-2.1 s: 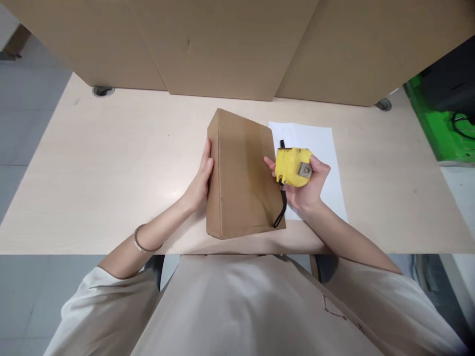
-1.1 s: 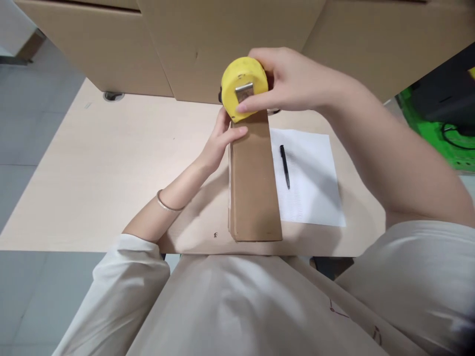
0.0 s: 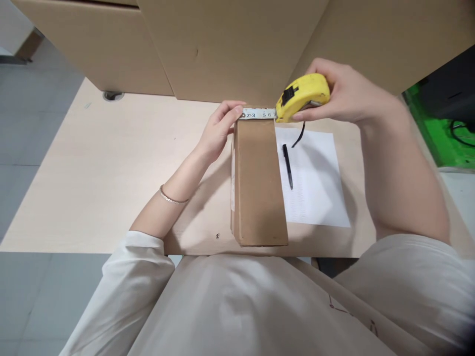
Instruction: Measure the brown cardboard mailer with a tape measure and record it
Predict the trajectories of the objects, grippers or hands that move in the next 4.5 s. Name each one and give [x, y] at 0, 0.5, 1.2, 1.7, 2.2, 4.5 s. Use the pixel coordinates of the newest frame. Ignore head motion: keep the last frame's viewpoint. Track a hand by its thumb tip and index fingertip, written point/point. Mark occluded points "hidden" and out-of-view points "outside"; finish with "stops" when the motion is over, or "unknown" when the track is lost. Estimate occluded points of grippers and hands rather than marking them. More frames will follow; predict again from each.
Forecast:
brown cardboard mailer box: [258, 176] [258, 176] [259, 177] [247, 172] [228, 183] [249, 187]
yellow tape measure: [302, 97] [299, 99] [303, 97] [307, 95] [282, 125] [295, 141]
left hand: [242, 102]/[243, 108] [242, 100]/[243, 108] [243, 101]/[244, 107] [237, 126]/[231, 105] [214, 153]/[210, 141] [224, 139]/[226, 138]
right hand: [285, 121]/[304, 94] [279, 88]/[279, 106] unknown

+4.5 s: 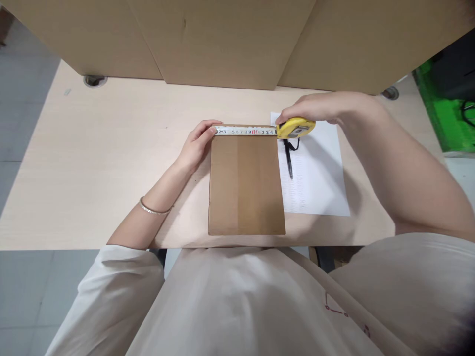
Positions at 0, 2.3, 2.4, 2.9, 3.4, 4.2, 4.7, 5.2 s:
yellow tape measure: [295, 128] [332, 188] [322, 187] [194, 146] [208, 149] [318, 152] [314, 149] [270, 156]
left hand: [219, 127]/[221, 126] [191, 159]/[194, 135] [195, 162]/[196, 135] [196, 165]/[194, 144] [196, 165]/[194, 141] [190, 142]/[196, 148] stops
right hand: [270, 118]/[285, 123] [334, 159]/[314, 177] [317, 164]/[307, 179] [172, 137]/[187, 145] [186, 139]/[204, 150] [293, 139]/[316, 131] [290, 141]/[312, 147] unknown

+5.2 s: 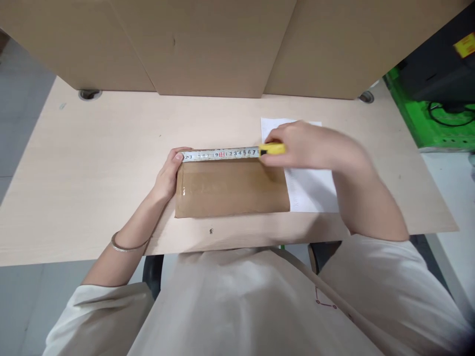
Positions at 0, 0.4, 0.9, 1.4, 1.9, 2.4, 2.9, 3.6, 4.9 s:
brown cardboard mailer box: [232, 182] [230, 185] [230, 183] [227, 180] [226, 185] [232, 167] stops
yellow tape measure: [260, 158] [230, 165] [212, 156] stops
black pen: [275, 143] [275, 143] [275, 143] [291, 143] [332, 144] [283, 57] [318, 80] [303, 169] [303, 171]
left hand: [182, 149]/[190, 152] [195, 182]/[189, 143] [196, 179]/[188, 143] [192, 179]/[184, 142] [176, 203]/[178, 148] [222, 222]/[197, 166] [239, 227]/[212, 182] [292, 234]/[272, 211] [262, 219]/[259, 217]

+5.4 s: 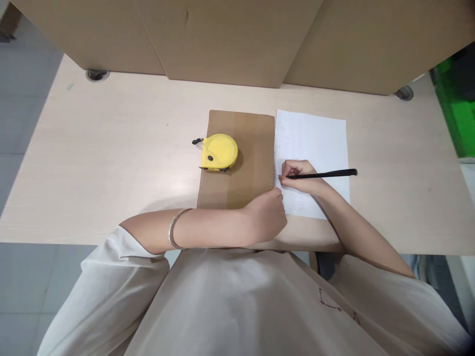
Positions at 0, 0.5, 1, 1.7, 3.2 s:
yellow tape measure: [220, 152] [220, 152] [220, 152] [220, 152] [304, 171]
black pen: [320, 175] [321, 175] [320, 153] [294, 163] [294, 163]
left hand: [266, 220]/[264, 218] [267, 221]/[264, 218] [267, 219]/[264, 219] [282, 244]/[289, 226] [216, 152]/[217, 134]
right hand: [278, 180]/[288, 180] [277, 181]/[287, 181] [276, 168]/[297, 175] [281, 155]/[288, 143] [323, 166]/[289, 161]

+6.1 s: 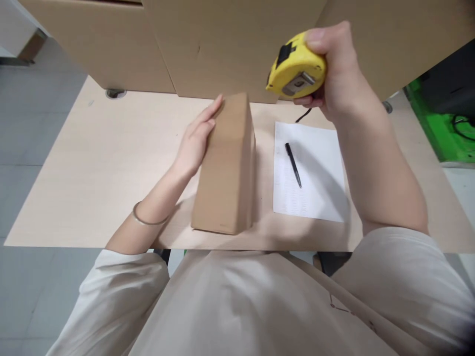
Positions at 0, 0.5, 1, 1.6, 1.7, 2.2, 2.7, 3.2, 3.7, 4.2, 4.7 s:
brown cardboard mailer box: [224, 165] [247, 182] [254, 187] [252, 188] [253, 188] [253, 187] [253, 188] [253, 187] [253, 187] [252, 172] [252, 183]
yellow tape measure: [297, 68] [264, 119] [233, 134] [239, 134] [250, 134] [299, 137] [300, 130] [238, 135] [279, 117] [345, 131] [291, 140]
left hand: [220, 117]/[222, 100] [228, 152]/[225, 150] [230, 167]/[221, 135] [225, 138]/[230, 138] [224, 138]/[229, 138] [227, 137]/[229, 139] [226, 136]/[230, 138] [219, 132]/[228, 132] [215, 237]/[214, 206] [197, 181]/[191, 158] [204, 149]/[210, 145]
right hand: [296, 46]/[297, 62] [253, 104]/[265, 114] [216, 124]/[234, 132] [227, 126]/[243, 132] [238, 127]/[254, 130] [292, 126]/[297, 140] [286, 118]/[298, 135] [225, 126]/[246, 133] [278, 102]/[273, 117] [350, 114]/[343, 125] unknown

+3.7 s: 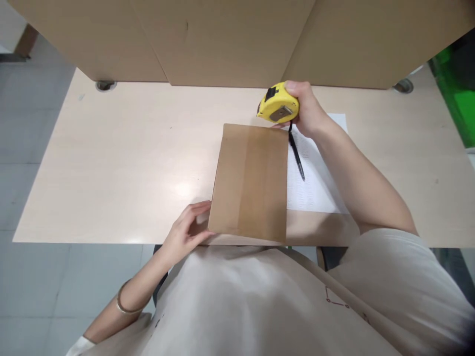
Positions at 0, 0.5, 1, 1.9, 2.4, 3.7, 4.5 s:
brown cardboard mailer box: [251, 181] [249, 166] [250, 177] stops
yellow tape measure: [278, 104] [353, 117] [291, 129] [214, 144] [341, 141] [243, 163] [241, 163]
left hand: [213, 233]/[209, 202] [190, 177]/[184, 153] [197, 143]/[205, 139] [197, 140]/[206, 147] [200, 141]/[207, 148] [185, 150]/[210, 145] [211, 183]/[210, 144]
right hand: [276, 86]/[271, 104] [358, 95]/[350, 109] unknown

